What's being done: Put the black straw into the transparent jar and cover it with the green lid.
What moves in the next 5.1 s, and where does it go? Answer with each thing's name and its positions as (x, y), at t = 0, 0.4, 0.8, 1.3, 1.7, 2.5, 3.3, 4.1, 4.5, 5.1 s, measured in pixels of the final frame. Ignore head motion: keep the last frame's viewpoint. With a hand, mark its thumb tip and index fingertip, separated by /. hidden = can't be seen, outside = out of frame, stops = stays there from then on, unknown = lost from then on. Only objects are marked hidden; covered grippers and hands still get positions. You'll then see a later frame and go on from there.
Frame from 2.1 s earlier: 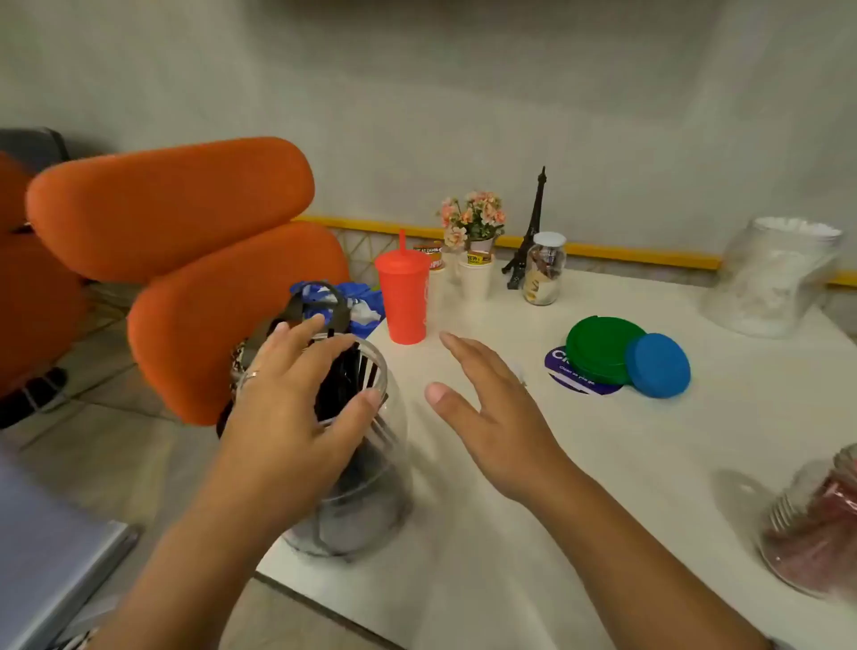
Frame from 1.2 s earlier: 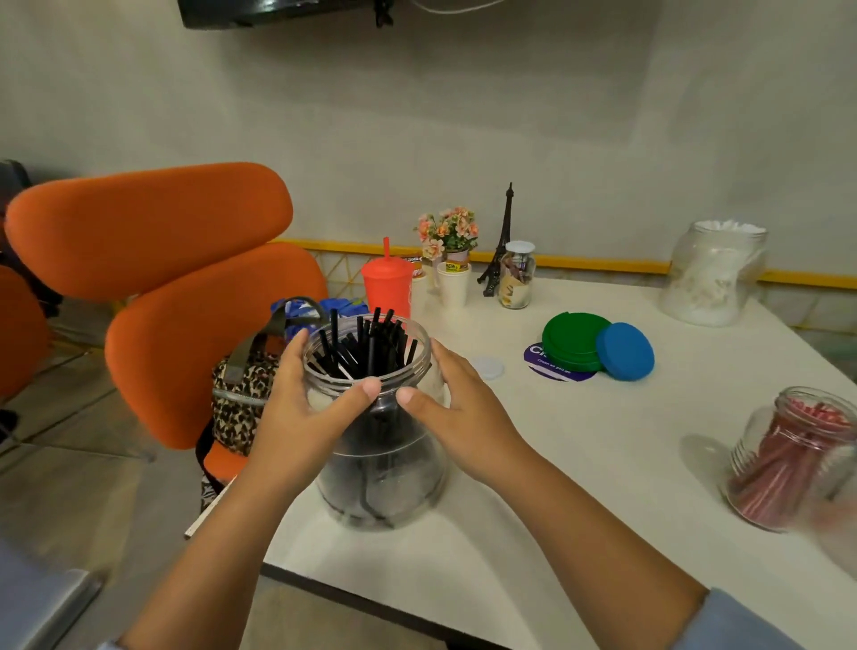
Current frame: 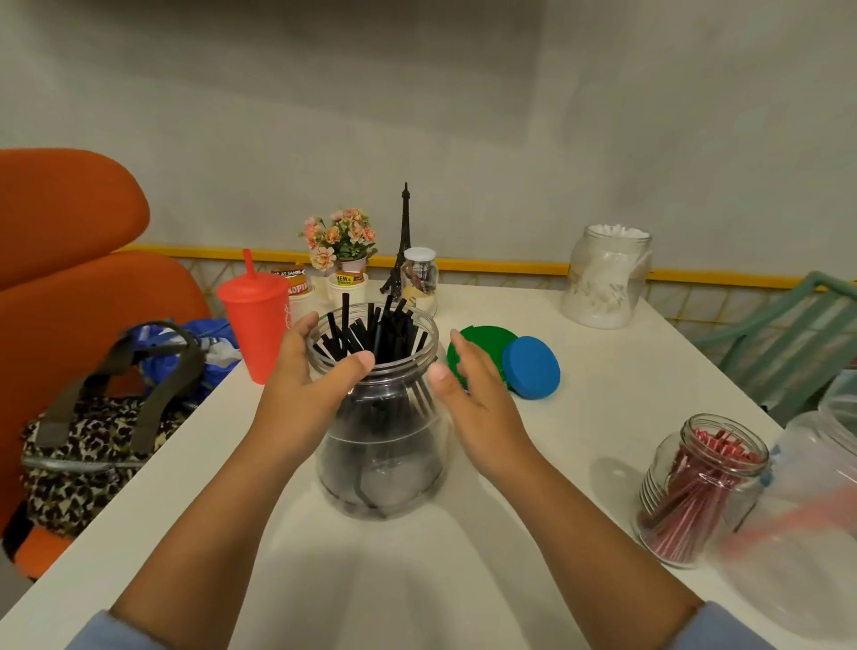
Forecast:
transparent jar of black straws: (382, 421) (378, 413) (377, 409) (379, 416) (379, 420) (379, 412) (378, 412) (425, 490) (445, 551) (445, 551)
blue round lid: (532, 367) (524, 353) (526, 351) (537, 380) (554, 411) (562, 429) stops
large green lid with handle: (485, 347) (485, 347) (485, 347) (485, 347) (485, 347) (479, 348) (479, 312) (484, 295) (493, 343) (423, 342)
left hand: (368, 350)/(319, 300) (360, 352)/(321, 297) (365, 358)/(326, 301) (363, 354)/(322, 301) (358, 351)/(321, 300) (359, 357)/(328, 305) (364, 357)/(326, 304) (418, 394)/(357, 293) (564, 472)/(428, 229) (473, 414)/(333, 234)
right hand: (427, 359)/(451, 319) (506, 357)/(551, 351) (502, 349)/(556, 354) (511, 386)/(566, 371) (524, 422)/(577, 395) (454, 372)/(500, 324) (455, 324)/(512, 296) (473, 362)/(490, 216) (489, 449)/(480, 232) (453, 236)/(440, 279)

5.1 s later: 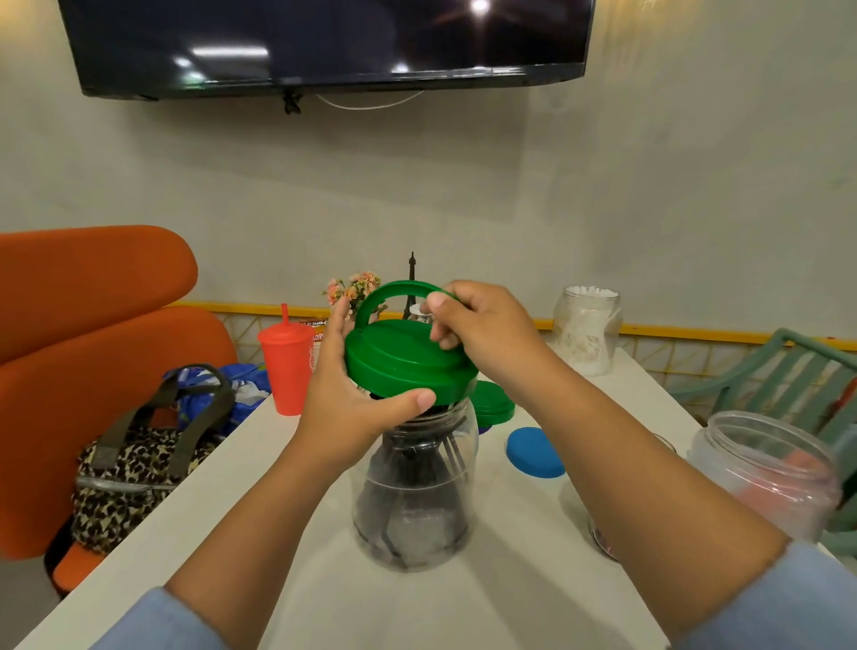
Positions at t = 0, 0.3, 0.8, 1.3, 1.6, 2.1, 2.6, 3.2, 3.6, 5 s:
large green lid with handle: (408, 359) (412, 354) (411, 377) (409, 387) (410, 390) (410, 393) (412, 392) (417, 394) stops
left hand: (436, 400)/(355, 291) (424, 423)/(336, 323) (415, 449)/(374, 380) (413, 444)/(370, 379) (411, 443)/(372, 380) (411, 443)/(372, 381) (414, 436)/(372, 381) (418, 442)/(382, 383) stops
right hand: (429, 293)/(421, 319) (408, 290)/(419, 317) (394, 365)/(423, 337) (388, 376)/(409, 345) (394, 381)/(402, 334) (386, 379)/(403, 336) (389, 382)/(398, 340) (387, 377)/(410, 346) (393, 375)/(406, 346) (395, 358)/(421, 348)

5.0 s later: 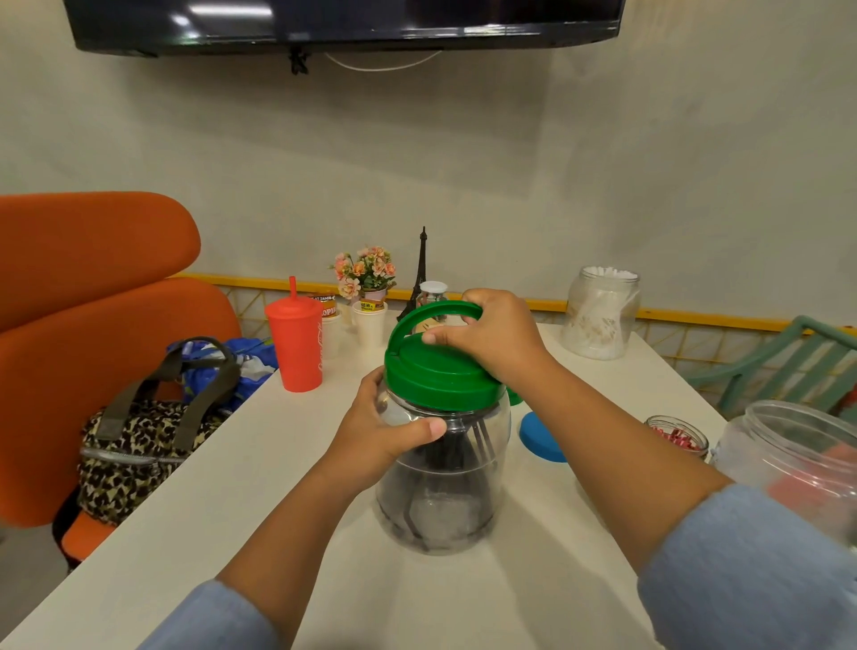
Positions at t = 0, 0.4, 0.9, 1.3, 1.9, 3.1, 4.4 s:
right hand: (415, 335)/(443, 325) (424, 318)/(448, 325) (434, 293)/(441, 328) (437, 296)/(410, 298) (458, 321)/(443, 321) (458, 328)/(442, 314) (421, 312)/(412, 295)

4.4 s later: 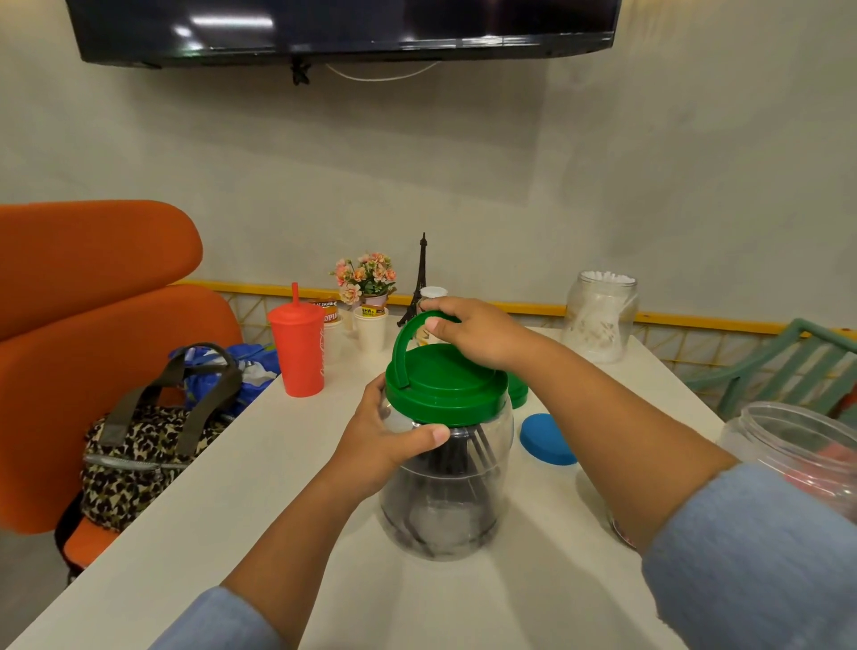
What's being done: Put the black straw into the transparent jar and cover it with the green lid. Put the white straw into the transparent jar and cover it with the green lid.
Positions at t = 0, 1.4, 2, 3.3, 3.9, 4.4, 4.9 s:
transparent jar of black straws: (445, 472) (441, 478) (287, 507) (216, 504) (238, 484) stops
large green lid with handle: (446, 382) (435, 382) (291, 387) (251, 369) (213, 378) stops
left hand: (448, 428)/(404, 366) (434, 438)/(400, 367) (250, 407)/(232, 361) (246, 362)/(207, 313) (488, 271)/(468, 242) (553, 266)/(535, 253) (589, 263)/(569, 255)
right hand: (422, 317)/(413, 301) (429, 397)/(484, 327) (302, 457)/(364, 387) (323, 381)/(362, 333) (563, 222)/(577, 196) (631, 242)/(653, 233) (622, 269)/(646, 262)

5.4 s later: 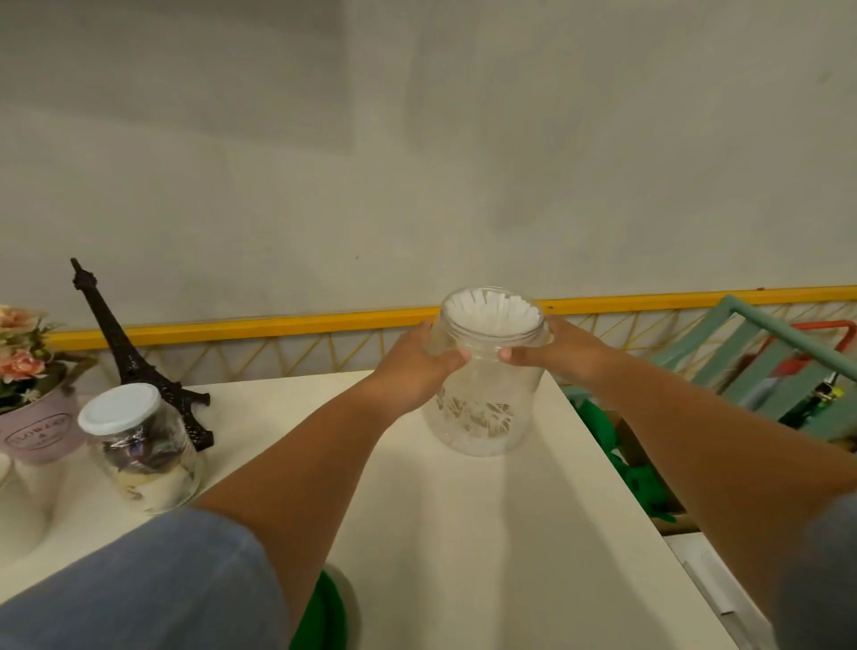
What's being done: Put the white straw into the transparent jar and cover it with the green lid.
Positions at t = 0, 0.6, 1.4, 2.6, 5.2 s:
smaller green lid with handle: (321, 615) (321, 615) (321, 615) hidden (286, 601)
transparent jar of white straws: (485, 375) (469, 356) hidden hidden hidden
left hand: (471, 341)/(440, 312) (467, 317)/(432, 267) unknown
right hand: (499, 354)/(510, 321) (489, 320)/(503, 285) unknown

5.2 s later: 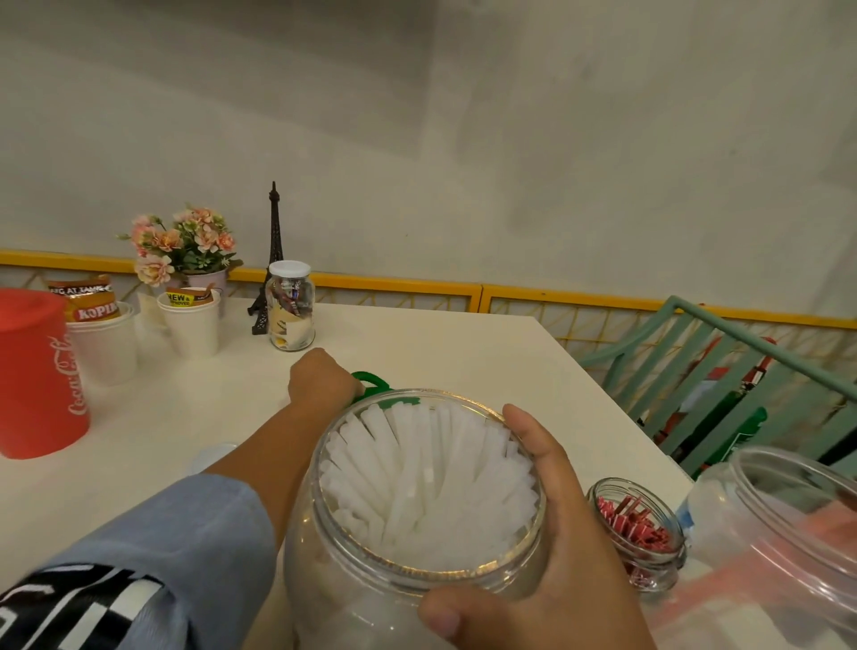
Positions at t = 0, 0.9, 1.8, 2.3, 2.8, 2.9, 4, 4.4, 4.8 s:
smaller green lid with handle: (379, 393) (292, 321) (422, 460) (433, 508) (435, 519) (436, 520) (443, 538) (445, 533) (457, 559)
transparent jar of white straws: (418, 543) outside outside outside outside outside outside outside outside
left hand: (356, 382)/(341, 385) (333, 192)/(334, 194) (594, 468)/(519, 327) (580, 541)/(511, 386) (569, 550)/(495, 382) (572, 550)/(496, 383) (468, 498)/(432, 415) outside/(305, 437) outside/(368, 494)
right hand: (453, 613)/(483, 399) outside/(523, 411) outside/(508, 520) outside/(491, 493) outside/(487, 483) outside/(496, 497) outside/(529, 398) (372, 449)/(350, 431) (311, 525)/(363, 536)

